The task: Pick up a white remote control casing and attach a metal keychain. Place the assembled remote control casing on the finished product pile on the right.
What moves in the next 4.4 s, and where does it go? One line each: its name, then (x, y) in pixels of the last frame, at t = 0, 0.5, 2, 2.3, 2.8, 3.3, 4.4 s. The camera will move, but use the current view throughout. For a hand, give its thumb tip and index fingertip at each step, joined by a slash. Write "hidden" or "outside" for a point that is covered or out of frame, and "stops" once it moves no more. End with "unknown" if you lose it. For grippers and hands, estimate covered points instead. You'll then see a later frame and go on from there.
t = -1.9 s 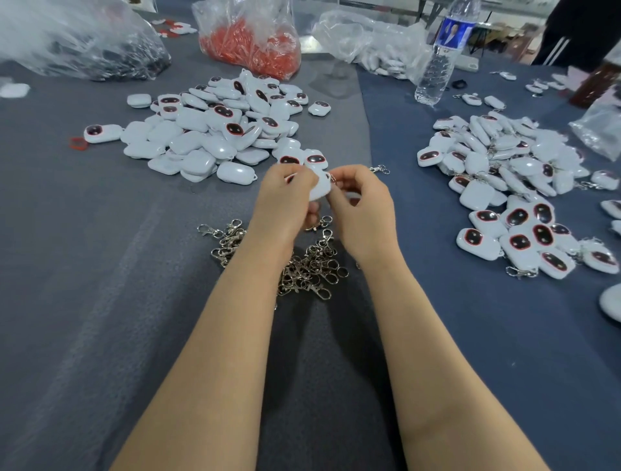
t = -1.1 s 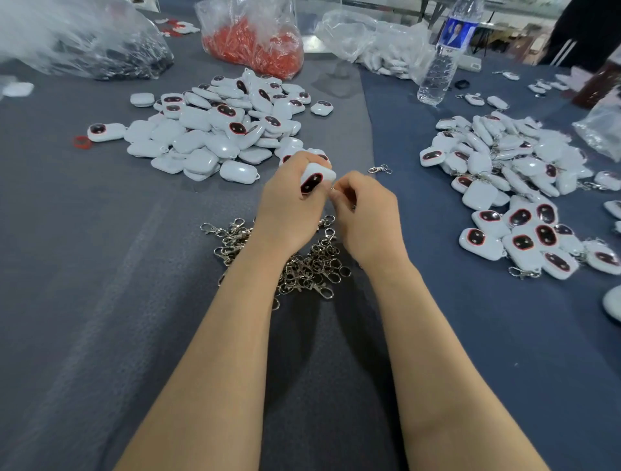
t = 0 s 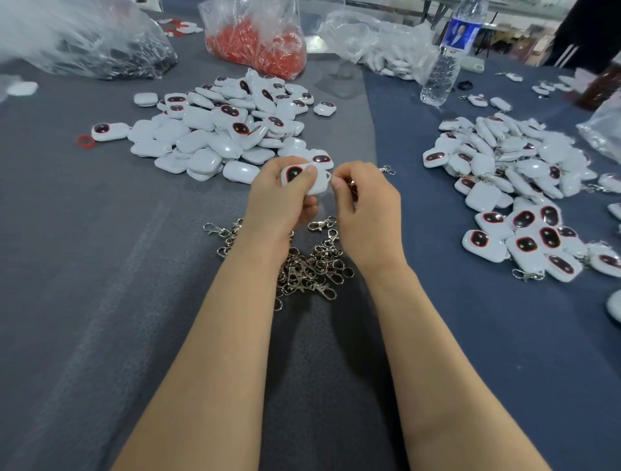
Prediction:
white remote casing with red-rimmed black button panel: (306, 179) (311, 188) (515, 220) stops
white remote casing with red-rimmed black button panel: (294, 154) (294, 154) (294, 154) (294, 154) (287, 159) (281, 148) (319, 183)
metal keychain clasp: (349, 185) (326, 207) hidden hidden hidden hidden hidden
metal keychain clasp: (321, 224) (321, 224) (321, 224) (321, 224) hidden hidden (349, 183)
left hand: (312, 169)/(311, 164) (315, 176)/(322, 164) (470, 189)/(486, 182) (363, 172)/(368, 166) (256, 158)/(255, 156) (291, 140)/(301, 157) (348, 190)/(348, 189)
right hand: (340, 178)/(335, 185) (347, 179)/(334, 180) (516, 200)/(525, 187) (373, 183)/(368, 179) (274, 170)/(277, 147) (284, 163)/(285, 176) (355, 173)/(353, 168)

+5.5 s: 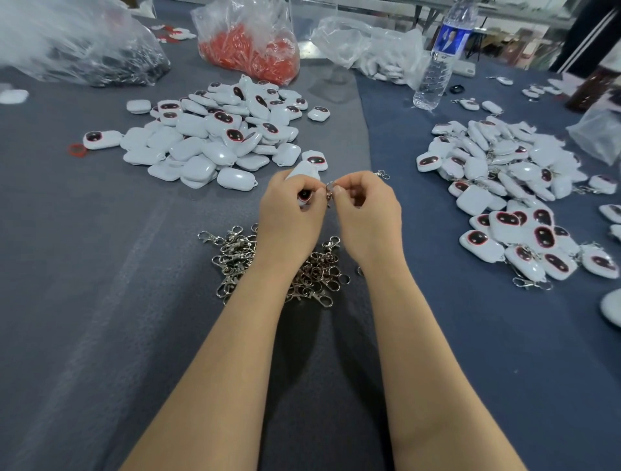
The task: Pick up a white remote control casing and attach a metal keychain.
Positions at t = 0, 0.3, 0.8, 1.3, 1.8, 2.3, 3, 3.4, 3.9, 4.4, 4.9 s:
right hand: (336, 184)/(332, 186) (336, 187)/(329, 187) (343, 184)/(335, 175) (327, 192)/(322, 194) (336, 191)/(335, 185) (331, 188)/(331, 187) (336, 187)/(331, 179) (335, 184)/(332, 171) (338, 192)/(325, 187) (330, 192)/(332, 190) (333, 193)/(332, 188)

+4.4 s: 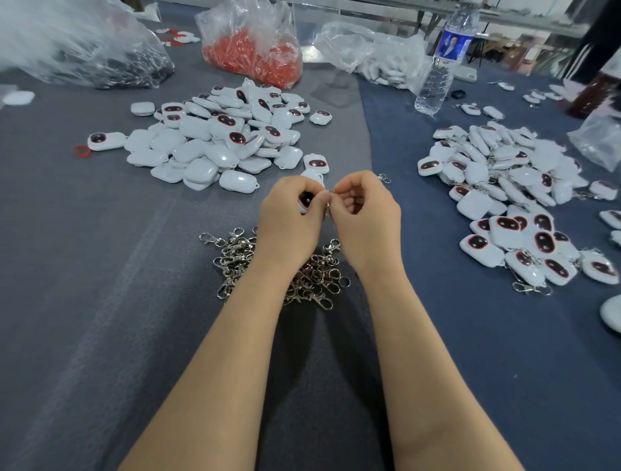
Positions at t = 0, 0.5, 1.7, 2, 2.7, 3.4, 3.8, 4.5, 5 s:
white remote casing with red-rimmed black button panel: (310, 188) (311, 190) (317, 199) (314, 200) (313, 200) (308, 198) (302, 190) (301, 199) (295, 181)
metal keychain clasp: (329, 202) (329, 198) (337, 205) (339, 198) (333, 203) (329, 193) (323, 200) (314, 182) (319, 191)
left hand: (324, 190)/(328, 195) (326, 193)/(326, 199) (324, 197)/(323, 179) (320, 197)/(317, 181) (314, 197)/(314, 179) (313, 190)/(326, 188) (303, 189)/(314, 173) (308, 190)/(315, 188) (300, 179)/(305, 155)
right hand: (331, 195)/(334, 193) (334, 196)/(333, 192) (346, 202)/(341, 199) (346, 197)/(342, 196) (340, 203)/(334, 203) (332, 183)/(330, 178) (329, 199)/(325, 208) (323, 189)/(320, 180) (330, 189)/(326, 200)

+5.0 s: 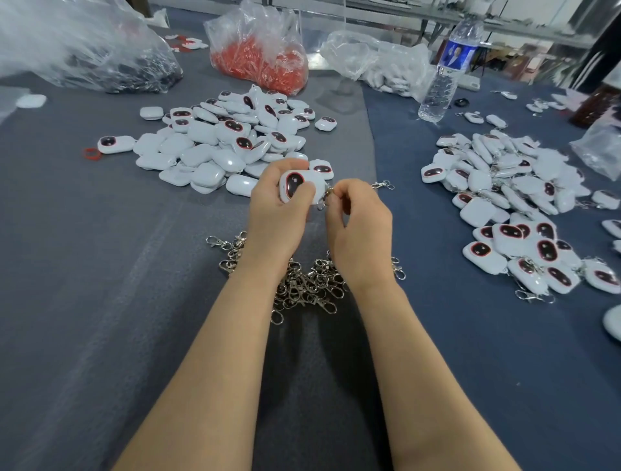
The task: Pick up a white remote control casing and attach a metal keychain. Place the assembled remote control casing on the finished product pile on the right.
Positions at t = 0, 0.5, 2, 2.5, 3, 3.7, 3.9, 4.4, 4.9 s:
white remote casing with red-rimmed black button panel: (302, 186) (308, 189) (311, 190) (367, 195) (523, 245) (530, 255) stops
metal keychain clasp: (325, 196) (335, 190) (334, 198) hidden hidden (514, 281) stops
left hand: (307, 185)/(312, 162) (311, 182)/(312, 171) (306, 187)/(314, 159) (363, 195)/(368, 182) (527, 241)/(546, 247) (446, 193)/(455, 186) (316, 172)/(321, 165) (219, 177)/(223, 173) (236, 160)/(235, 164)
right hand: (336, 195)/(331, 205) (329, 198)/(325, 193) (334, 200)/(326, 198) (372, 200)/(371, 196) (543, 252)/(534, 264) (450, 201)/(451, 206) (328, 191)/(323, 192) (237, 194)/(237, 180) (272, 164)/(276, 188)

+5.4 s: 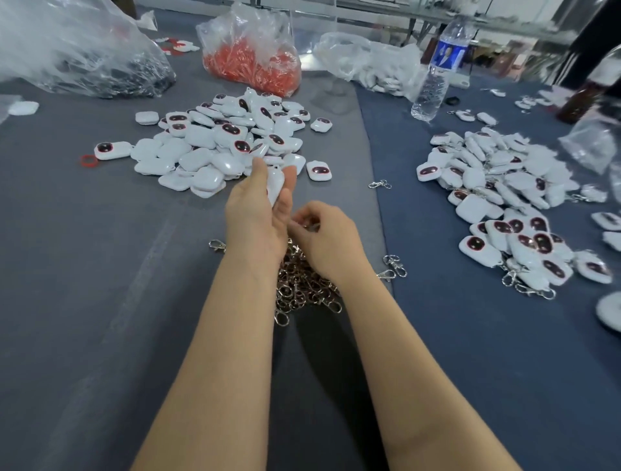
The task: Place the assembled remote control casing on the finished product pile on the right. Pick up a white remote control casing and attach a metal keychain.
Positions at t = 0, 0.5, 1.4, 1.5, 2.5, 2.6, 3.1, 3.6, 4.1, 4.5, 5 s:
white remote casing with red-rimmed black button panel: (274, 185) (309, 206) (305, 206) (308, 206) (314, 207) stops
metal keychain clasp: hidden (340, 200) (346, 196) (338, 205) (334, 199) (336, 201) (335, 200) (334, 200) (333, 203) (341, 208) (329, 212)
left hand: (260, 157)/(268, 162) (334, 192)/(336, 192) (324, 196)/(328, 193) (331, 194)/(334, 191) (328, 195)/(331, 197) (328, 195)/(331, 197) (331, 195)/(331, 200) (328, 194)/(327, 199) (326, 196)/(330, 200) (314, 170)/(309, 175) (300, 171)/(304, 197)
right hand: (284, 221)/(290, 227) (341, 189)/(338, 197) (353, 190)/(348, 177) (348, 192)/(339, 179) (337, 196)/(334, 199) (338, 196)/(333, 198) (341, 195)/(340, 193) (337, 196)/(338, 194) (336, 204)/(339, 202) (348, 207)/(347, 201) (336, 214)/(332, 209)

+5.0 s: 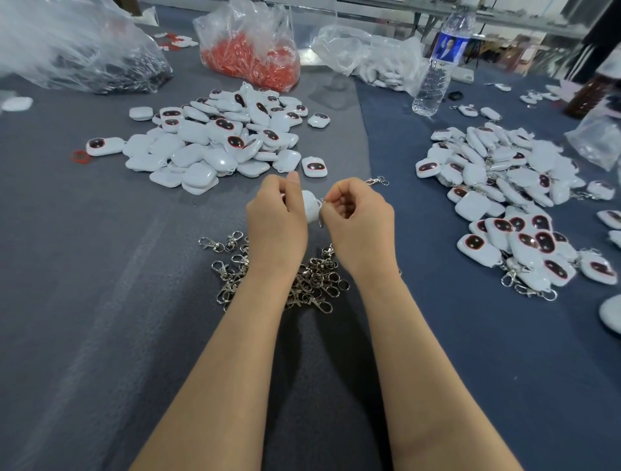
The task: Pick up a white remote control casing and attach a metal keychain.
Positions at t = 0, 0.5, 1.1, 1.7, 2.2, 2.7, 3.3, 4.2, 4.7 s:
white remote casing with red-rimmed black button panel: (307, 206) (306, 203) (312, 198) (303, 191) (300, 194) (301, 186) (303, 197) stops
metal keychain clasp: (321, 209) (319, 210) (333, 188) (327, 197) (321, 187) (330, 191) (317, 185) (315, 185) (325, 207)
left hand: (290, 167)/(295, 193) (296, 165)/(298, 190) (313, 186)/(323, 189) (307, 179)/(312, 179) (296, 179)/(306, 183) (307, 172)/(311, 166) (298, 182)/(308, 186) (300, 181)/(312, 184) (308, 184)/(311, 172)
right hand: (328, 211)/(324, 205) (327, 205)/(322, 200) (336, 180)/(335, 177) (326, 198)/(322, 191) (322, 190)/(317, 185) (336, 188)/(331, 202) (322, 189)/(313, 186) (316, 189)/(311, 194) (320, 208)/(326, 228)

